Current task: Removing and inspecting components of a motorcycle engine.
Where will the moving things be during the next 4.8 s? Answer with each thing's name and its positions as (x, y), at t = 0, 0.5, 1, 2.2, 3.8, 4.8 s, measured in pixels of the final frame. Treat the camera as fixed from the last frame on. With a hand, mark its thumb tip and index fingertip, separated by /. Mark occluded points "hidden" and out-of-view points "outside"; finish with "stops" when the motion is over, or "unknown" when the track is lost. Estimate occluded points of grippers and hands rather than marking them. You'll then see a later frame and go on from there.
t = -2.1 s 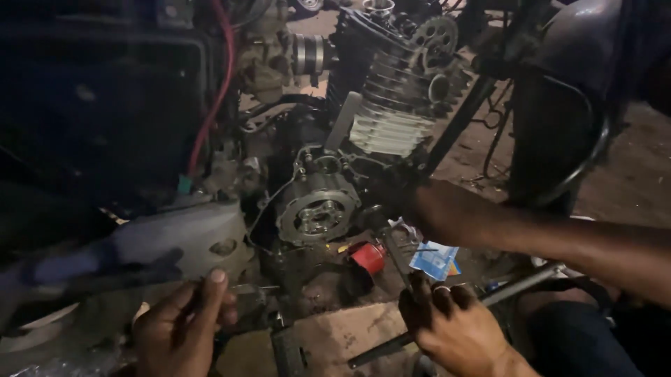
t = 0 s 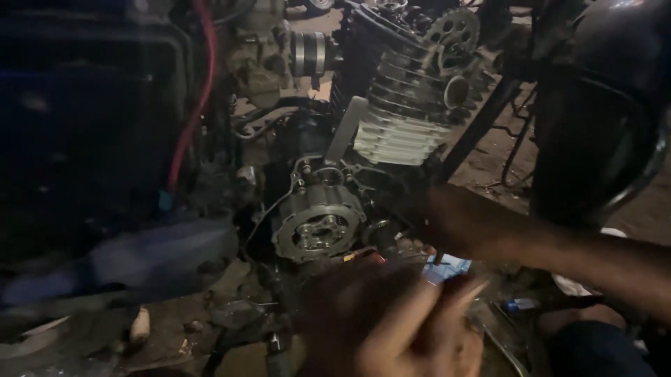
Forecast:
T-handle socket wrench: hidden (413, 313) (424, 312) (402, 314) (401, 297) (402, 299)
right hand: (414, 232)/(379, 210) (413, 235)/(393, 222) (411, 230)/(394, 222) (411, 298)/(402, 295) (403, 255)/(397, 247) (410, 237)/(371, 213)

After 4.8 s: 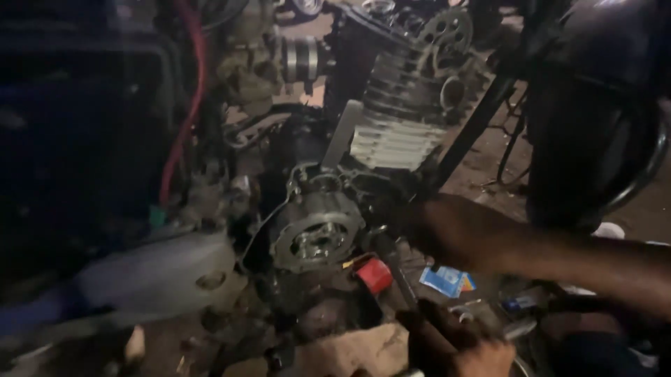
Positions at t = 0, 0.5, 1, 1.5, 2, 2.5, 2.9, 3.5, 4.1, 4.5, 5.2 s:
T-handle socket wrench: (411, 302) (425, 304) (418, 317) (422, 303) (413, 320) (397, 306) (414, 298) (422, 300) outside hidden hidden
right hand: (416, 237)/(375, 216) (420, 226)/(400, 213) (403, 238)/(389, 225) (401, 236)/(384, 222) (415, 230)/(382, 212) (415, 236)/(409, 226) (428, 241)/(397, 218) (416, 225)/(391, 211) (421, 231)/(403, 222) (414, 228)/(390, 213) (421, 235)/(397, 213)

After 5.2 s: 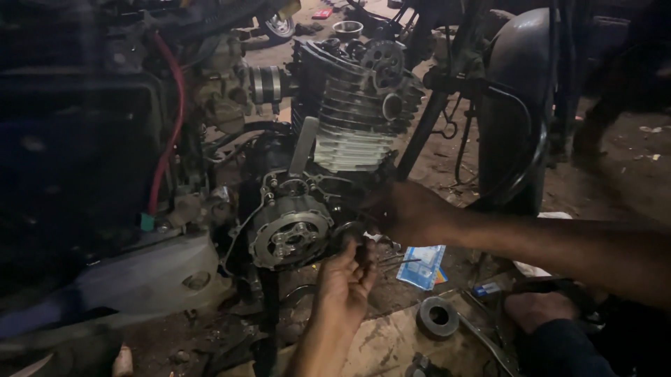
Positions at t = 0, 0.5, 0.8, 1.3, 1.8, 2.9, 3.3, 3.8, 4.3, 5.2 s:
metal-handled hammer: (421, 368) (421, 368) (421, 368) (426, 330) (375, 294) (363, 271) (359, 263) (382, 301) outside outside
left hand: (351, 239)/(356, 239) (346, 242)/(364, 243) (347, 238)/(353, 241) (348, 235)/(359, 244) (343, 240)/(356, 255) (322, 251)/(346, 259) (290, 253)/(305, 258) (311, 257)/(321, 264) (309, 323)/(308, 314) (279, 305)/(279, 323)
right hand: (375, 228)/(354, 211) (375, 221)/(346, 207) (379, 219)/(349, 202) (383, 226)/(358, 217) (371, 223)/(342, 209) (381, 228)/(356, 215) (365, 223)/(348, 209) (373, 206)/(375, 209) (377, 211)/(351, 203) (384, 232)/(359, 203)

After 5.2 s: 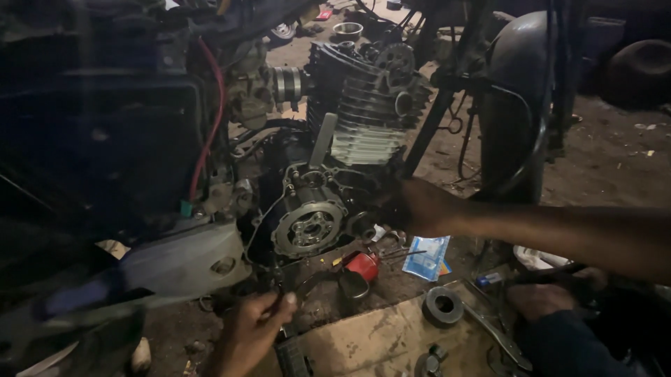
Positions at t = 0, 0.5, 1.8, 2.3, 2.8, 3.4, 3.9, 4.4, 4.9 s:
T-handle socket wrench: hidden (398, 279) (389, 275) (390, 273) (390, 271) (393, 290) (404, 278) (417, 287) (404, 279)
left hand: (292, 298)/(291, 315) (261, 276)/(275, 295) (356, 192)/(365, 232) (454, 163)/(436, 218) (534, 160)/(514, 203) (220, 273)/(245, 293) (536, 185)/(511, 202) (580, 161)/(560, 157) (228, 274)/(240, 304)
right hand: (392, 227)/(368, 200) (381, 221)/(372, 215) (391, 225)/(375, 210) (387, 213)/(373, 207) (376, 214)/(361, 203) (382, 232)/(364, 215) (425, 253)/(419, 244) (453, 336)/(449, 326) (402, 284)/(395, 275)

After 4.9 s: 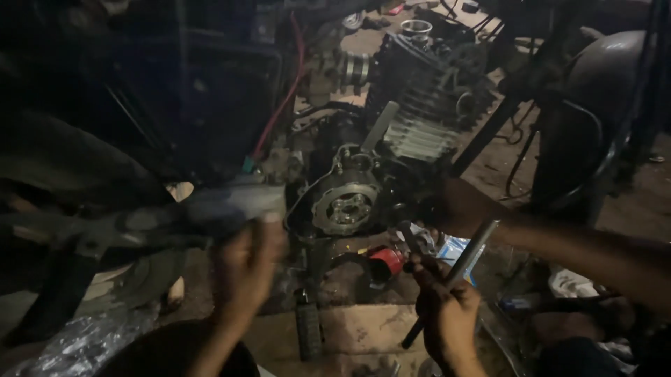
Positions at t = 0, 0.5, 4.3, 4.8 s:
T-handle socket wrench: (425, 267) (423, 266) (405, 256) (394, 243)
left hand: (269, 221)/(274, 252) (203, 209)/(222, 236) unknown
right hand: (422, 271)/(416, 262) (416, 218)/(401, 206) (424, 223)/(408, 186) (431, 236)/(423, 207)

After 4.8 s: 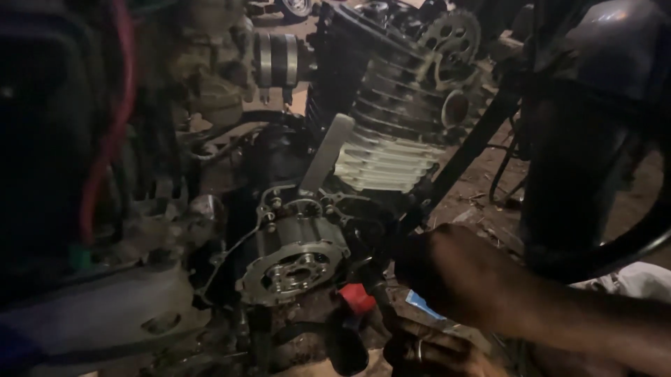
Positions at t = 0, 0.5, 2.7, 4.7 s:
T-handle socket wrench: (388, 314) (421, 363) (418, 360) (415, 334)
right hand: (437, 296)/(422, 258) (412, 297)/(388, 250) (424, 339)/(411, 304) (420, 290)/(387, 260)

